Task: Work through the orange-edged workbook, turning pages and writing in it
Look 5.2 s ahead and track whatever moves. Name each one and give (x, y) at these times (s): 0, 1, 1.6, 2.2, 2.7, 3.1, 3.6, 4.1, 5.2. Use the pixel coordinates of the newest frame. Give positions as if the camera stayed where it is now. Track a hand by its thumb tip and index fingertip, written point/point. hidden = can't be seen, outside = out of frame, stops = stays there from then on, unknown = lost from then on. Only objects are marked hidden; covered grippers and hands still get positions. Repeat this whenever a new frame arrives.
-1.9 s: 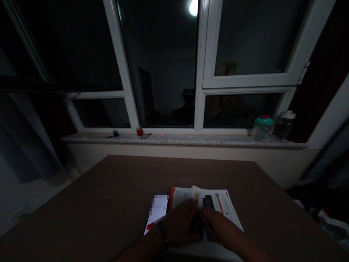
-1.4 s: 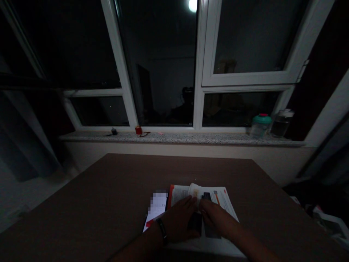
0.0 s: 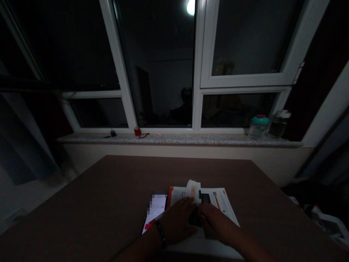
printed loose page with orange edge: (184, 217) (184, 216) (184, 216) (184, 217) (188, 218) (189, 219) (189, 224) (188, 228) (186, 236)
small pink paper cutter: hidden (203, 216) (205, 213) (207, 210) (204, 202) hidden hidden hidden hidden
left hand: (196, 236)/(198, 207) (196, 230)/(200, 207) (196, 231)/(199, 207) (199, 231)/(201, 216) (199, 241)/(203, 219) (200, 244)/(201, 221) (199, 239)/(201, 213) (199, 232)/(201, 218) (200, 243)/(203, 215)
right hand: (205, 219)/(201, 220) (207, 219)/(202, 221) (207, 225)/(200, 225) (211, 214)/(205, 213) (206, 220)/(202, 221) (207, 206)/(204, 208) (208, 208)/(204, 210) (209, 216)/(202, 215) (210, 208)/(205, 208)

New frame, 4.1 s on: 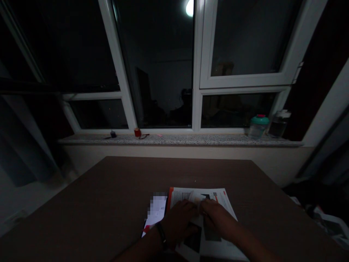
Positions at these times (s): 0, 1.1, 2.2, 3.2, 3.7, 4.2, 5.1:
printed loose page with orange edge: (188, 229) (186, 237) (183, 233) (194, 232) (198, 231) (201, 236) (200, 236)
left hand: (199, 232)/(201, 218) (200, 243)/(203, 216) (193, 222)/(199, 211) (198, 222)/(202, 221) (197, 227)/(200, 222) (203, 236)/(203, 226) (198, 239)/(201, 224)
right hand: (209, 217)/(202, 216) (211, 209)/(205, 208) (206, 210)/(198, 200) (218, 191)/(216, 198) (215, 206)/(209, 207) (209, 208)/(207, 212) (209, 202)/(205, 205)

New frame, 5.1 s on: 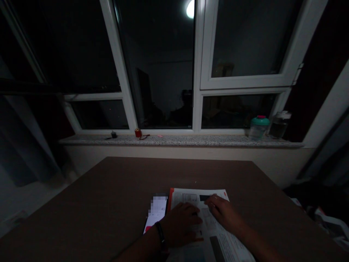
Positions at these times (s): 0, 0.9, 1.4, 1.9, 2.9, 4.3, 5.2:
left hand: (198, 241)/(202, 225) (197, 216)/(198, 211) (197, 218)/(199, 212) (196, 212)/(196, 215) (197, 210)/(197, 214) (197, 211)/(197, 214) (198, 207)/(196, 213)
right hand: (210, 203)/(206, 207) (208, 212)/(202, 208) (207, 210)/(206, 213) (208, 213)/(204, 214) (206, 214)/(201, 214) (207, 215)/(204, 215) (203, 212)/(200, 212)

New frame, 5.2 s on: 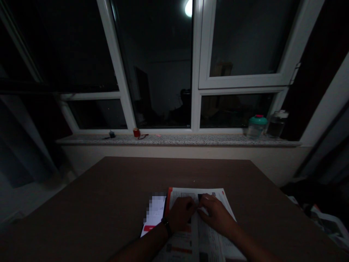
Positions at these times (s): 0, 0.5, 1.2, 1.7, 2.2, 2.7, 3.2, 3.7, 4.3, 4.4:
printed loose page with orange edge: (196, 235) (195, 234) (195, 232) (195, 230) (195, 229) stops
small pink paper cutter: hidden (209, 200) (210, 201) (209, 200) (209, 201) (209, 202) (213, 200) (209, 204) (205, 209) (205, 209)
left hand: (196, 206)/(194, 212) (192, 203)/(194, 206) (196, 223)/(199, 204) (193, 224)/(198, 203) (193, 222)/(197, 201) (196, 224)/(198, 201) (197, 226)/(197, 201) (193, 226)/(198, 204) stops
right hand: (201, 211)/(199, 211) (205, 209)/(201, 199) (207, 214)/(201, 208) (204, 213)/(197, 200) (203, 216)/(197, 199) (202, 215)/(197, 197) (206, 205)/(201, 199) (216, 203)/(209, 196) (211, 217)/(198, 201) (209, 215)/(198, 200)

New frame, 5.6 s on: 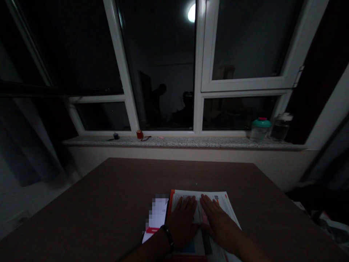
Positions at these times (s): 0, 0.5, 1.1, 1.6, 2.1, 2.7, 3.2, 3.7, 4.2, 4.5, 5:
printed loose page with orange edge: (197, 226) (197, 226) (195, 221) (195, 221) (194, 221) (194, 221) (193, 220) (188, 220) (187, 219) (186, 219) (183, 218)
small pink paper cutter: (205, 217) (205, 218) (204, 214) (204, 213) (204, 214) (203, 214) (204, 214) (206, 213) (207, 212) (208, 212) (210, 210)
left hand: (199, 225)/(199, 203) (199, 227)/(198, 203) (196, 220)/(199, 204) (200, 227)/(199, 203) (198, 228)/(198, 203) (199, 227)/(198, 203) (200, 227)/(197, 203) (197, 225)/(196, 201) (196, 223)/(195, 201) (195, 223)/(195, 201) (194, 219)/(193, 199)
right hand: (203, 224)/(200, 201) (201, 225)/(201, 201) (203, 223)/(200, 200) (203, 221)/(200, 200) (203, 221)/(200, 201) (203, 221)/(200, 201) (203, 220)/(201, 200) (203, 218)/(202, 198) (204, 218)/(203, 198) stops

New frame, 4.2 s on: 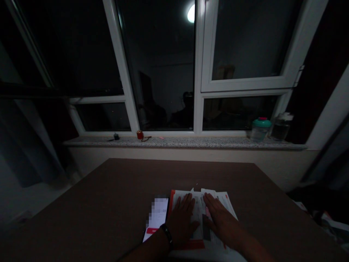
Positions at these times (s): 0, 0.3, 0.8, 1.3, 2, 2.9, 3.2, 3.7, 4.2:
small pink paper cutter: (208, 213) (209, 213) (211, 211) (212, 208) (215, 205) (208, 209) (215, 201) (213, 205) (215, 204)
printed paper strip: (214, 213) (215, 213) (217, 211) (218, 211) (218, 205) (232, 198) (236, 194) stops
left hand: (197, 224)/(196, 201) (197, 223)/(196, 201) (195, 219)/(193, 199) (194, 219)/(193, 199) (201, 232)/(200, 205) (199, 228)/(200, 206) (201, 230)/(201, 206) (207, 239)/(205, 210) (204, 232)/(205, 212)
right hand: (205, 218)/(204, 199) (206, 219)/(204, 198) (208, 217)/(206, 197) (210, 211)/(207, 198) (217, 204)/(212, 203) (209, 208)/(211, 212) (216, 200)/(217, 203) (213, 203)/(215, 208) (214, 203)/(214, 206)

